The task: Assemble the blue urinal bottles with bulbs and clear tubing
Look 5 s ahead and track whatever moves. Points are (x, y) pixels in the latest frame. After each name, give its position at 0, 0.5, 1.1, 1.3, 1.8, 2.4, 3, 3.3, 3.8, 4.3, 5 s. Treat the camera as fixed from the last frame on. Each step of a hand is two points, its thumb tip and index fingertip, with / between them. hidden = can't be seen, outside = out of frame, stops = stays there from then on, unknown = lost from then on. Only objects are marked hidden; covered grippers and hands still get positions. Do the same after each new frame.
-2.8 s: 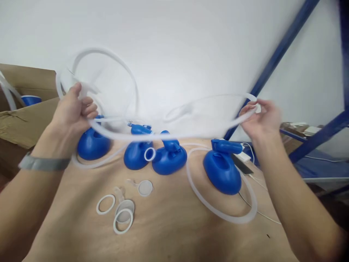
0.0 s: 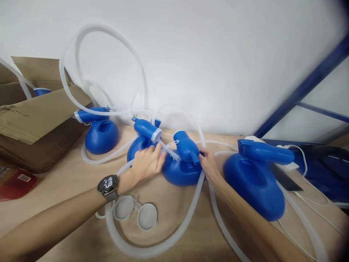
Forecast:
clear flexible tube with white cap: (166, 245) (167, 244) (177, 255) (177, 256) outside (180, 256) (178, 256) outside stops
blue urinal bottle: (182, 172) (183, 171) (186, 172) (186, 172) (186, 172) (186, 172) (185, 172) (191, 169) stops
white plastic ring: (104, 209) (104, 209) (104, 209) (104, 209) (104, 209) (104, 209) (104, 209) (103, 209) (102, 210) (161, 147) (108, 188)
left hand: (164, 153)/(159, 151) (166, 158)/(172, 147) (173, 159)/(170, 158) (172, 157)/(172, 158) (173, 149)/(174, 153) (174, 156)/(169, 159) (172, 157)/(169, 156) (140, 187)/(147, 182) (103, 210)/(114, 199) (166, 154)/(171, 140) (103, 190)/(113, 177)
right hand: (192, 149)/(189, 154) (194, 151)/(192, 152) (195, 153)/(193, 153) (195, 153)/(193, 153) (194, 154)/(192, 153) (194, 154)/(193, 154) (193, 155)/(193, 154) (198, 153)/(199, 154) (210, 145)/(207, 134) (185, 154)/(190, 133) (183, 152)/(187, 131)

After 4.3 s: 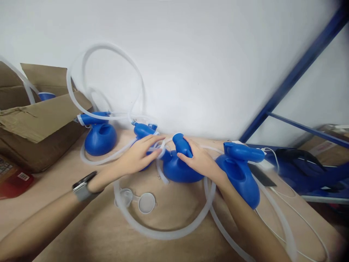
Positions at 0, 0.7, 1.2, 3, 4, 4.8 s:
clear flexible tube with white cap: (177, 234) (177, 234) (177, 234) hidden (214, 104) (205, 105)
blue bulb receiver: (182, 146) (180, 144) (197, 131) (88, 130) (119, 125) (112, 126)
white plastic ring: (159, 146) (109, 185) (94, 196) stops
white plastic ring: hidden hidden hidden (79, 136) (100, 125) (93, 125)
left hand: (162, 151)/(167, 140) (106, 184)/(115, 173) unknown
right hand: (178, 153)/(183, 136) (177, 152)/(180, 135) (193, 136)/(201, 125) unknown

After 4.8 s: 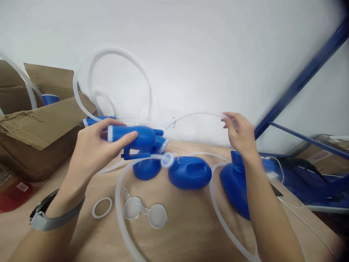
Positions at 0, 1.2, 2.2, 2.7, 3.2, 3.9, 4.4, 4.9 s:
clear flexible tube with white cap: (221, 116) (223, 145) (261, 163) (265, 172) (274, 176) (275, 180) (279, 181) (268, 172)
blue bulb receiver: (134, 137) (141, 136) (167, 152) (168, 154) (162, 148) (177, 161) (169, 153) (163, 152)
white plastic ring: (110, 134) (117, 135) hidden hidden hidden (156, 174) (149, 163) (140, 162)
left hand: (137, 132)/(125, 128) (141, 135)/(134, 128) (160, 161)/(172, 142) (158, 155)/(174, 159) (162, 157)/(163, 136) (176, 171)/(183, 151) (170, 161)/(171, 142) (165, 160)/(165, 139)
right hand: (224, 118)/(220, 115) (211, 146)/(211, 141) (203, 144)/(214, 160) (192, 141)/(202, 156) (196, 145)/(189, 147) (208, 145)/(203, 158) (204, 146)/(197, 145) (202, 144)/(181, 145)

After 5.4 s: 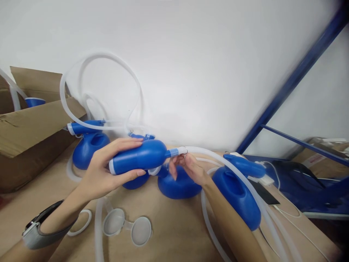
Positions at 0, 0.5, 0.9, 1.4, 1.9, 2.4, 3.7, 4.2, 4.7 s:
clear flexible tube with white cap: (245, 180) (244, 180) (242, 176) (246, 175) (247, 177) (248, 177) (251, 201) (269, 201) (267, 201)
blue bulb receiver: (140, 156) (144, 159) (146, 157) (144, 157) (144, 157) (143, 156) (154, 168) (194, 134) (192, 137)
white round lid with strap: (141, 231) (141, 231) (141, 231) (141, 231) (141, 231) (141, 231) (141, 231) (141, 231) (149, 230)
white plastic ring: (112, 167) (117, 170) (120, 170) (117, 171) (118, 172) (118, 172) (125, 177) (178, 129) (179, 131)
left hand: (144, 169)/(144, 144) (146, 172)/(147, 149) (146, 171)/(149, 149) (145, 170)/(147, 149) (144, 168)/(146, 148) (145, 168)/(144, 149) (153, 181)/(153, 151) unknown
right hand: (187, 154)/(173, 165) (173, 159)/(175, 175) (169, 157)/(172, 173) (170, 156)/(167, 170) (172, 153)/(169, 167) (173, 150)/(171, 163) (166, 175)/(162, 152) (195, 146)/(204, 124) (191, 150)/(199, 126)

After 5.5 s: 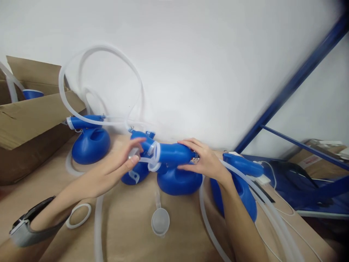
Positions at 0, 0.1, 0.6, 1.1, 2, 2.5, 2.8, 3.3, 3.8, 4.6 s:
clear flexible tube with white cap: (256, 192) (254, 187) (251, 182) (250, 178) (270, 185) (266, 187) (265, 186) (260, 186) (257, 184) (254, 183)
blue bulb receiver: (174, 154) (171, 159) (155, 175) (159, 170) (181, 145) (171, 150) (170, 149) (169, 150) (168, 150) (161, 168)
white round lid with strap: (134, 156) (134, 154) (132, 177) (139, 165) (167, 135) (155, 139) (157, 136) (155, 136) (157, 135) (141, 160)
white plastic ring: (156, 153) (152, 159) (134, 177) (142, 167) (168, 136) (156, 141) (158, 138) (157, 138) (159, 138) (142, 162)
left hand: (139, 163)/(148, 145) (139, 161)/(146, 136) (145, 187)/(150, 152) (148, 180)/(147, 138) (154, 166)/(158, 155) (149, 156)/(150, 154) (152, 155)/(152, 151) (150, 155)/(151, 153) (148, 157)/(148, 154) (144, 163)/(147, 148)
right hand: (177, 167)/(176, 142) (174, 172)/(171, 146) (158, 183)/(153, 157) (160, 169)/(151, 156) (174, 156)/(181, 135) (164, 162)/(174, 137) (161, 162)/(174, 137) (160, 161)/(173, 137) (160, 160)/(173, 138) (160, 178)/(163, 154)

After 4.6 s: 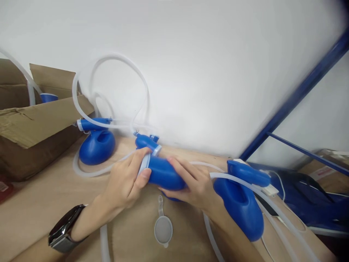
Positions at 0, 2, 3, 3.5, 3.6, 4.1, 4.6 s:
clear flexible tube with white cap: (259, 193) outside (259, 255) (254, 247) (250, 246) (265, 248) (166, 252)
blue bulb receiver: (165, 173) (182, 153) (191, 160) (194, 161) (194, 161) (185, 142) (192, 136)
blue urinal bottle: (174, 196) (174, 196) (174, 196) (180, 188) (180, 186) (178, 169) (174, 137)
left hand: (148, 168)/(151, 152) (189, 142)/(183, 146) (198, 149)/(192, 155) unknown
right hand: (163, 183)/(167, 159) (187, 196)/(184, 178) (186, 195)/(184, 183) (182, 198)/(185, 179) (179, 202)/(185, 175) (182, 182)/(183, 161) (175, 143)/(184, 136)

